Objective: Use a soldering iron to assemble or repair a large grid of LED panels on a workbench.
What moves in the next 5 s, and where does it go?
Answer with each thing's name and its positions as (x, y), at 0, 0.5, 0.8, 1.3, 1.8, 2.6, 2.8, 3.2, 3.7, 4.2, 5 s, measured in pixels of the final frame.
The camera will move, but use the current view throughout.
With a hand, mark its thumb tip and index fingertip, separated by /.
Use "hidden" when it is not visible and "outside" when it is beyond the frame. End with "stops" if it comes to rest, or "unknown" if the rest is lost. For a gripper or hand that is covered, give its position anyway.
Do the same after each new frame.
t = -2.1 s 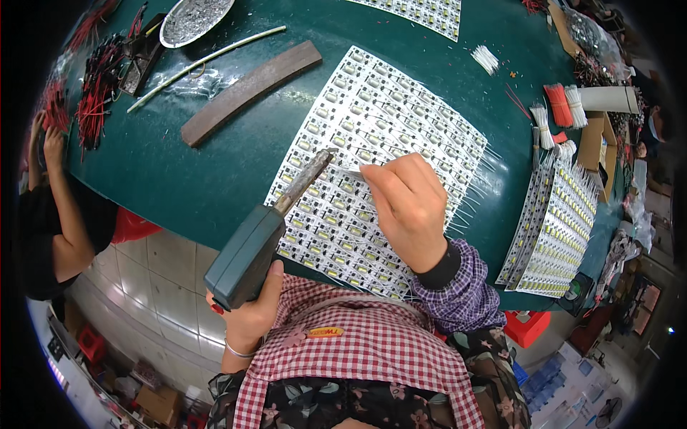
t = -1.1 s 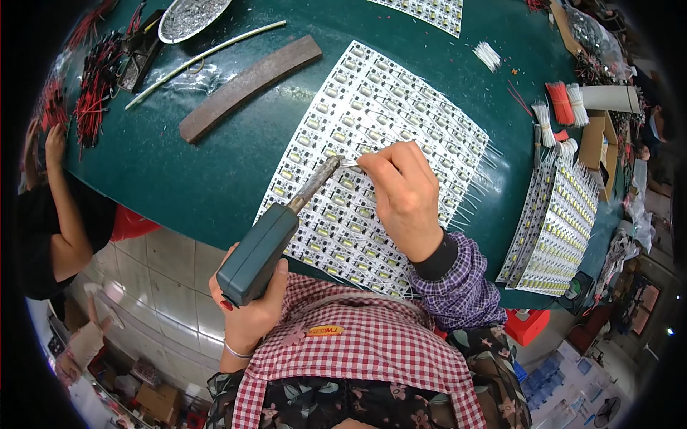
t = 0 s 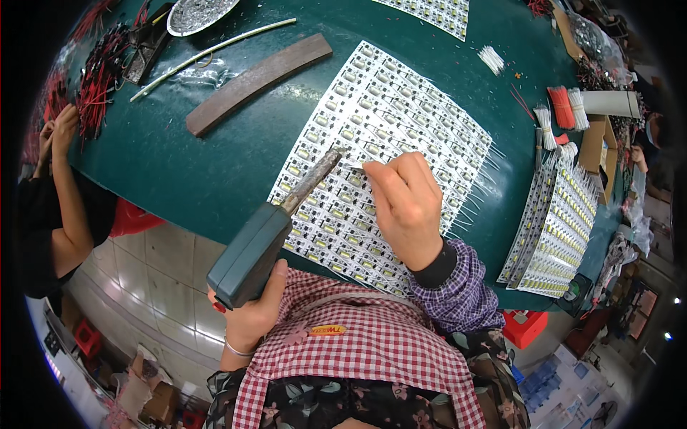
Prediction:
dark green soldering gun: (257, 246) (270, 238) (268, 239) (224, 226) (234, 238) (264, 247) (268, 245) (253, 258) (268, 245) (251, 258) (255, 255)
left hand: (281, 262)/(268, 249) (288, 264)/(279, 257) (288, 264)/(278, 255) (259, 267)/(240, 225) (268, 273)/(237, 230) (290, 270)/(280, 262) (293, 269)/(282, 260) (282, 279)/(268, 261) (291, 268)/(282, 260) (280, 278)/(272, 264) (283, 275)/(278, 266)

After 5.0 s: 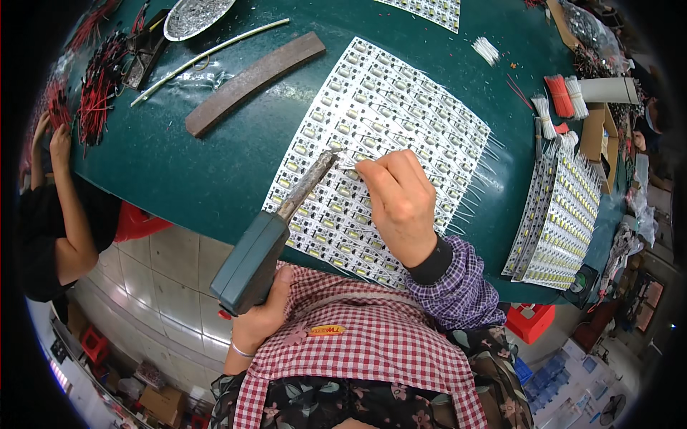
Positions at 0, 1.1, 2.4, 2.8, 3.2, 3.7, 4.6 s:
left hand: (284, 272)/(280, 263) (280, 277)/(262, 253) (281, 279)/(271, 267) (284, 275)/(276, 261) (281, 280)/(269, 265) (279, 283)/(263, 260) (283, 281)/(271, 265)
right hand: (375, 177)/(366, 167) (367, 181)/(362, 172) (372, 178)/(361, 172) (375, 180)/(360, 171) (371, 179)/(360, 172) (371, 179)/(363, 172) (360, 188)/(356, 180)

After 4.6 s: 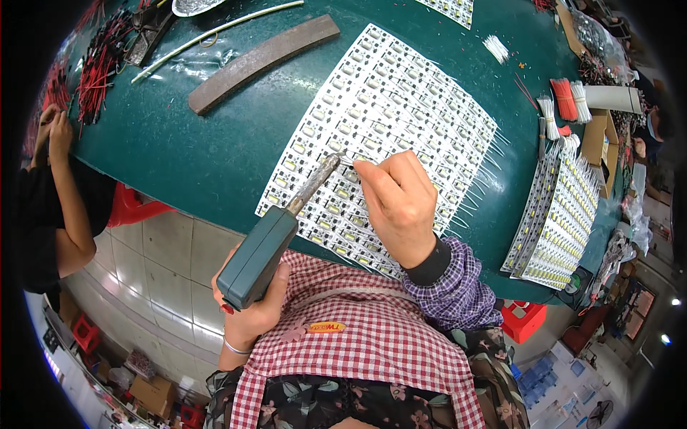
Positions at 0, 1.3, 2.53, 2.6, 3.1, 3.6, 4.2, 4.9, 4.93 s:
dark green soldering gun: (264, 248) (251, 253) (252, 264) (253, 262) (264, 258) (255, 263) (257, 259) (245, 261) (244, 261)
left hand: (281, 269)/(270, 251) (277, 273)/(266, 262) (275, 283)/(264, 268) (276, 282)/(265, 267) (280, 279)/(271, 263) (277, 282)/(266, 268) (279, 279)/(270, 268) (273, 278)/(266, 265) (273, 278)/(267, 265)
right hand: (366, 175)/(364, 166) (377, 185)/(375, 177) (368, 179)/(365, 172) unknown

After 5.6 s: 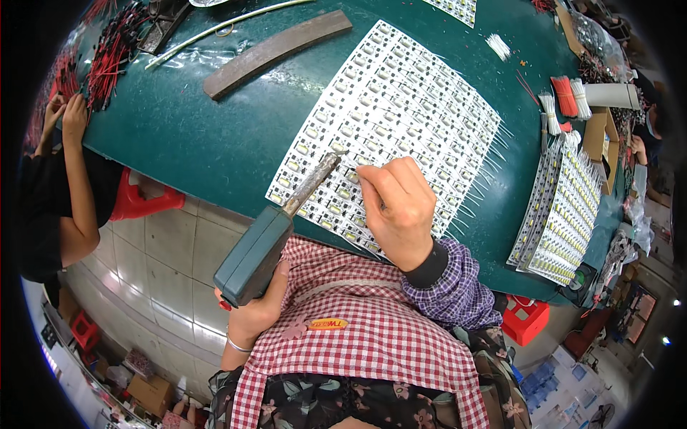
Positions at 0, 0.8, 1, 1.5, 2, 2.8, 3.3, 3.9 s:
dark green soldering gun: (260, 246) (259, 248) (258, 250) (254, 253) (264, 253) (256, 261) (256, 262) (264, 256)

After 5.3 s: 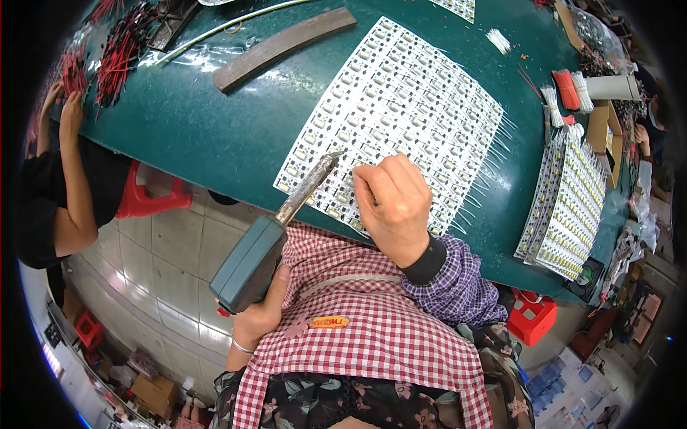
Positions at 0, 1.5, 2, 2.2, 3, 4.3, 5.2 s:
dark green soldering gun: (255, 255) (245, 239) (263, 266) (268, 264) (272, 272) (275, 267) (266, 272)
left hand: (284, 272)/(274, 257) (277, 257)/(251, 229) (289, 280)/(277, 267) (291, 281)/(282, 271) (292, 285)/(283, 274) stops
right hand: (363, 175)/(365, 178) (418, 118)/(419, 108) (366, 179)/(364, 175) (366, 181)/(365, 177) (368, 183)/(364, 177) (359, 194)/(355, 188) (355, 193)/(356, 188)

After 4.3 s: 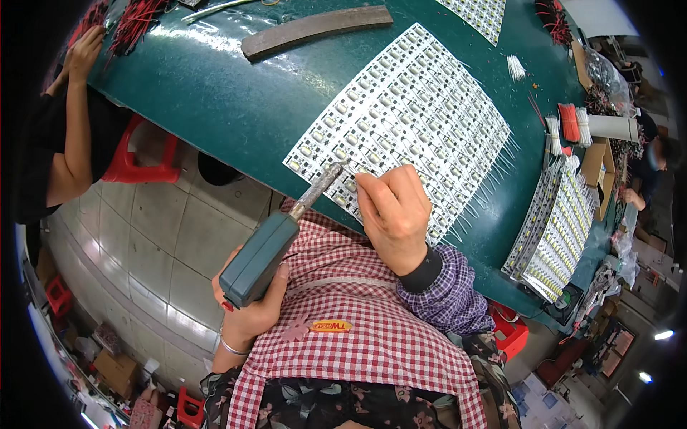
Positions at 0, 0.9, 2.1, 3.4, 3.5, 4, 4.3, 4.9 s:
dark green soldering gun: (265, 250) (256, 254) (267, 258) (252, 265) (253, 263) (252, 262) (256, 261) (263, 256)
right hand: (365, 186)/(363, 178) (361, 185)/(364, 179) (363, 190)/(360, 182) (367, 192)/(360, 182) (367, 191)/(361, 181) (358, 199)/(358, 193) (353, 194)/(351, 188) (350, 196)/(350, 188)

